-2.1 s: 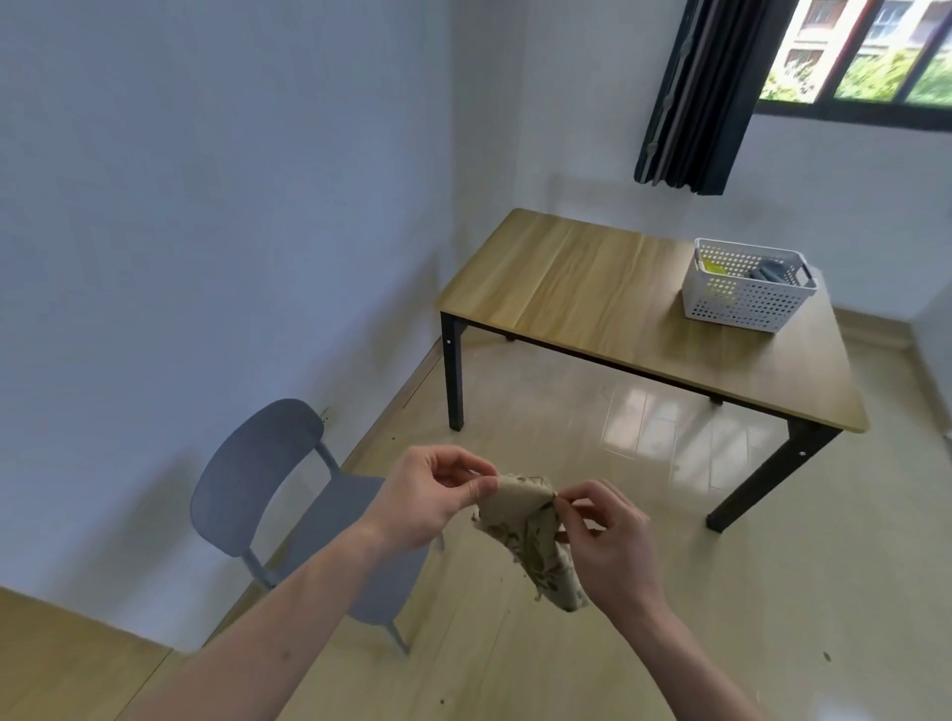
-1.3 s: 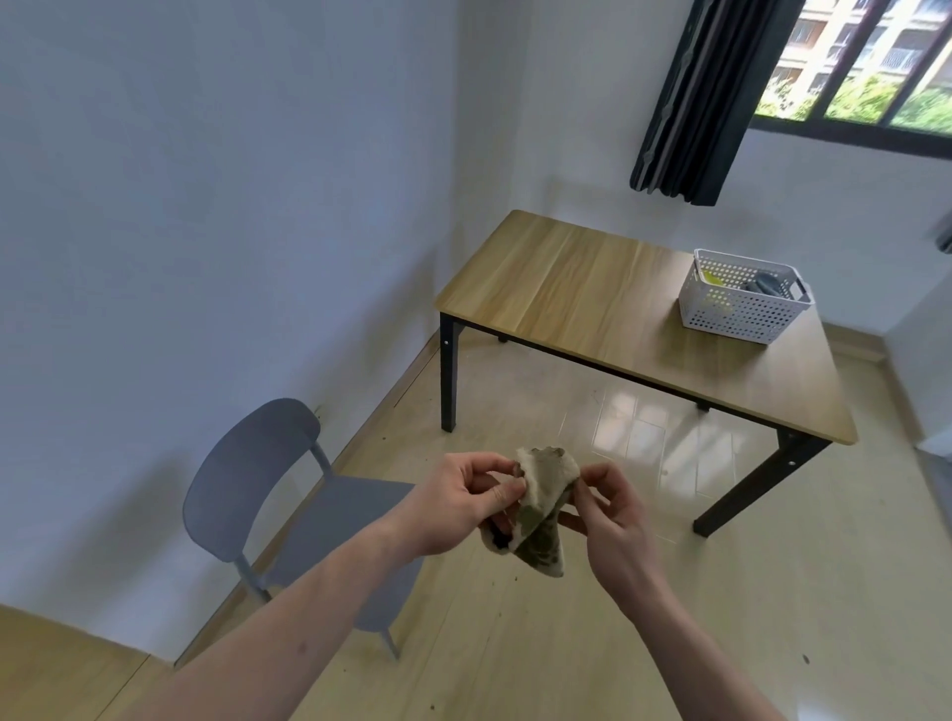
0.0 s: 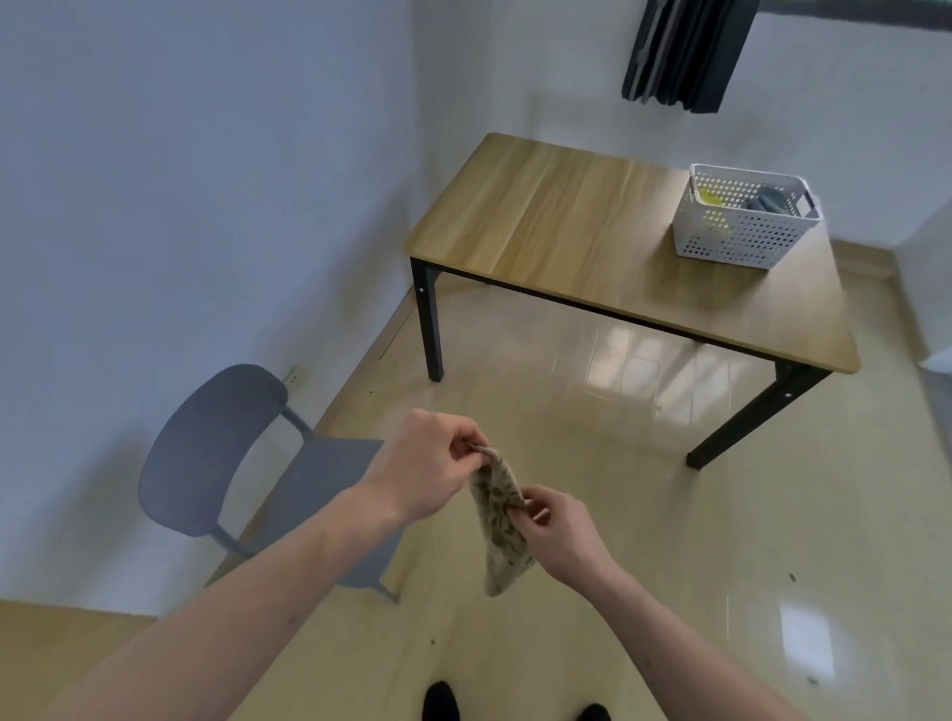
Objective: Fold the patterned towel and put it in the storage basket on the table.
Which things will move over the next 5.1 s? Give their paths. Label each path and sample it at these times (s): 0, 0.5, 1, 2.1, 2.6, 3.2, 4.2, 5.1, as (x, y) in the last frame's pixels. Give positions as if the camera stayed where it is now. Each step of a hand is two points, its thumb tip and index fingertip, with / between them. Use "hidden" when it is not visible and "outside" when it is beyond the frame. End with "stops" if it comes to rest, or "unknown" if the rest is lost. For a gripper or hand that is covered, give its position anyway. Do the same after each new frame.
green floral patterned towel: (501, 520) (542, 538) (539, 552) (541, 575) (538, 604) (538, 600) (522, 594) (527, 601)
left hand: (486, 452)/(490, 451) (526, 495)/(528, 495) (517, 523)/(520, 524) (511, 587)/(506, 589) (504, 586)/(505, 594) (505, 598)/(518, 582) (499, 593)/(505, 579) (517, 585)/(514, 575)
right hand: (512, 509)/(505, 508) (568, 551)/(572, 543) (553, 564)/(564, 565) (575, 605)/(579, 605) (579, 601)/(574, 593) (570, 600)/(591, 587) (525, 583)/(528, 582) (542, 589)/(541, 585)

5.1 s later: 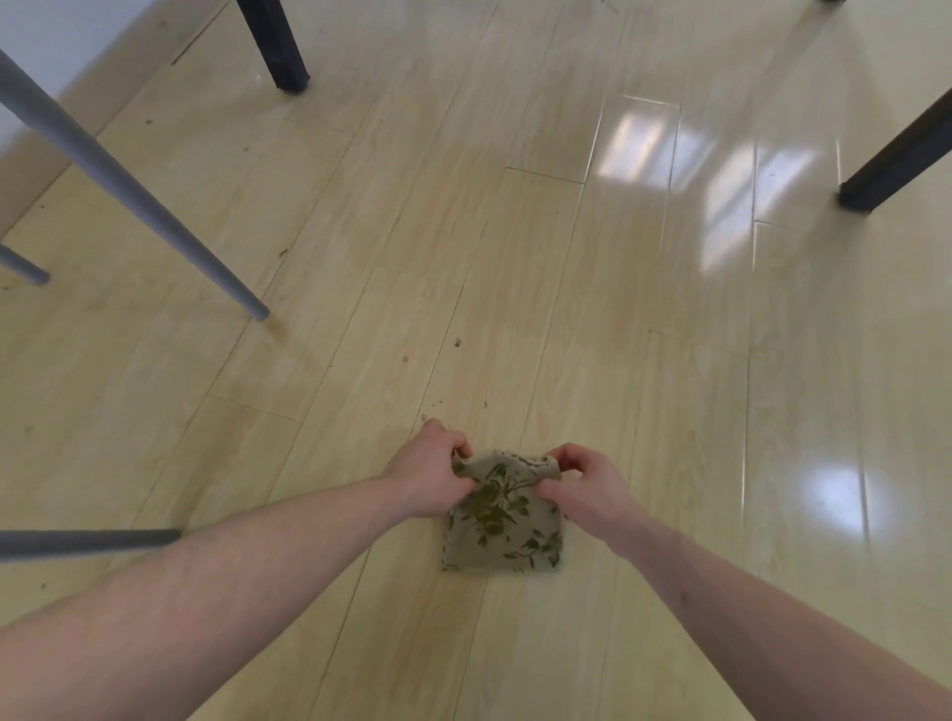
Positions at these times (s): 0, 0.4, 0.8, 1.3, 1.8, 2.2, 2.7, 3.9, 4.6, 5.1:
green floral patterned towel: (503, 514) (505, 494) (506, 505) (499, 514) (500, 525) (500, 526) (599, 414) hidden hidden hidden
left hand: (477, 478)/(470, 456) (470, 472)/(492, 422) (474, 485)/(480, 470) (453, 520)/(470, 496) (482, 503)/(459, 525) (471, 512)/(455, 486) (563, 344)/(521, 373) unknown
right hand: (542, 482)/(539, 472) (562, 481)/(549, 471) (556, 487)/(542, 481) (560, 510)/(536, 512) (535, 530)/(535, 543) (531, 543)/(536, 511) (668, 441)/(678, 377) unknown

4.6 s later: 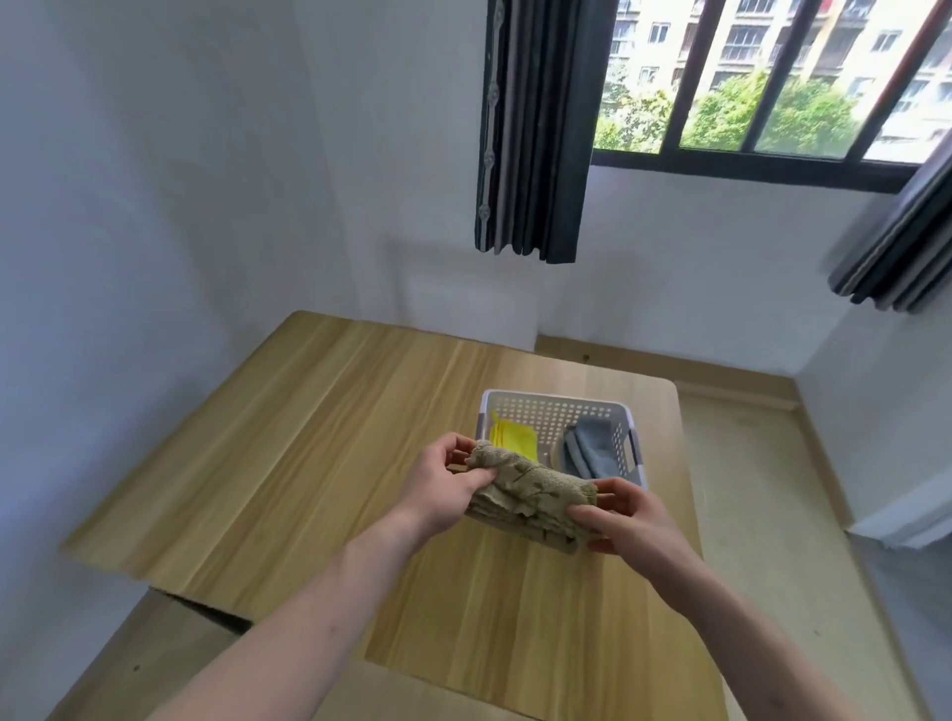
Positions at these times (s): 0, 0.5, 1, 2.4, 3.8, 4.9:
green floral patterned towel: (530, 498) (544, 458) (522, 438) (500, 448) (514, 438) (540, 445)
white perforated storage basket: (559, 450) (559, 450) (559, 450) (559, 450) (559, 450) (582, 453)
left hand: (493, 471)/(483, 461) (514, 455)/(499, 445) (501, 452)/(496, 458) (502, 468)/(478, 485) (523, 463)/(520, 429) (528, 466)/(508, 442)
right hand: (568, 511)/(574, 496) (577, 449)/(581, 436) (537, 409)/(520, 405) (505, 455)/(515, 447) (574, 457)/(579, 435) (647, 488)/(653, 495)

